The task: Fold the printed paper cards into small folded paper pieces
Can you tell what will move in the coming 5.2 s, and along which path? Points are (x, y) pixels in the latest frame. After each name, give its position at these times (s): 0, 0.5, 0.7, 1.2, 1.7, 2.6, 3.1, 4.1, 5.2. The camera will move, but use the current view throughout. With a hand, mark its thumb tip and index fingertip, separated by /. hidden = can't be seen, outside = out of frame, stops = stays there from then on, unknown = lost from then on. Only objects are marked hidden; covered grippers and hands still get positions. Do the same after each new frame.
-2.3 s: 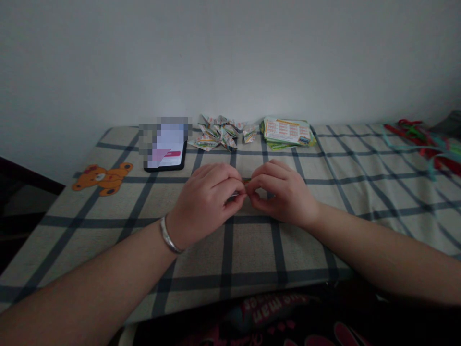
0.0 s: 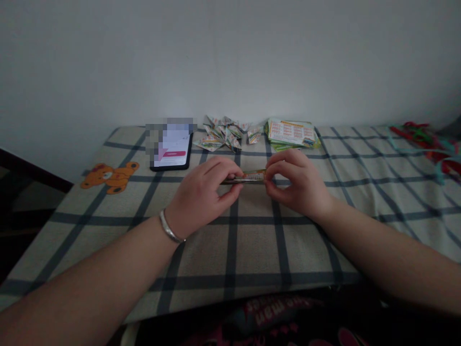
folded printed paper card: (249, 177) (247, 175) (250, 176) (248, 181) (250, 183) (249, 181) (252, 178) (254, 183) (260, 178)
left hand: (237, 182)/(241, 177) (237, 181)/(236, 162) (240, 184)/(240, 169) (242, 188)/(243, 174) (242, 189)/(243, 186) (241, 186)/(243, 183) (238, 183)/(238, 181) (244, 189)/(246, 188) (244, 185)/(251, 184)
right hand: (269, 180)/(267, 182) (270, 179)/(268, 179) (267, 181)/(266, 181) (261, 188)/(261, 189) (261, 188)/(258, 189) (260, 188)/(254, 184) (264, 185)/(261, 183) (260, 188)/(258, 187) (265, 178)/(262, 178)

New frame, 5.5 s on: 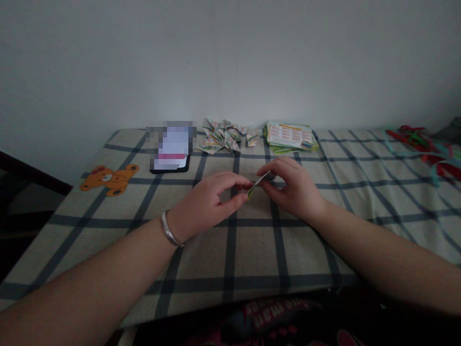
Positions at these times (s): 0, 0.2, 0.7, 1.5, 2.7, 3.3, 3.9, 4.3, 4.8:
left hand: (245, 196)/(252, 188) (245, 196)/(251, 187) (244, 194)/(243, 193) (242, 196)/(245, 196) (240, 194)/(240, 195) (240, 191)/(237, 196) (235, 188)/(237, 191) (232, 187)/(237, 188) (236, 187)/(240, 188)
right hand: (263, 182)/(259, 179) (262, 181)/(260, 181) (263, 181)/(262, 183) (261, 183)/(260, 184) (262, 187)/(262, 189) stops

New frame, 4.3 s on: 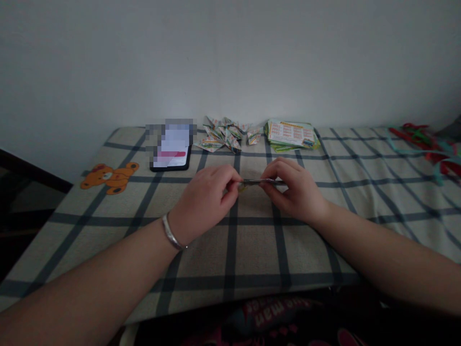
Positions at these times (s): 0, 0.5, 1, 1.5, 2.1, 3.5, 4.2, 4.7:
folded printed paper card: (256, 182) (255, 182) (254, 186) (255, 182) (253, 183) (248, 186) (247, 187) (245, 188)
left hand: (233, 185)/(238, 186) (237, 185)/(241, 186) (236, 191)/(238, 192) (246, 192)/(242, 192) (242, 192)/(238, 192) stops
right hand: (263, 184)/(265, 186) (263, 184)/(265, 186) (262, 186)/(263, 189) (262, 183)/(264, 184) (259, 188)/(259, 188) (256, 188)/(258, 187) (256, 190)/(257, 189) (256, 187)/(255, 191)

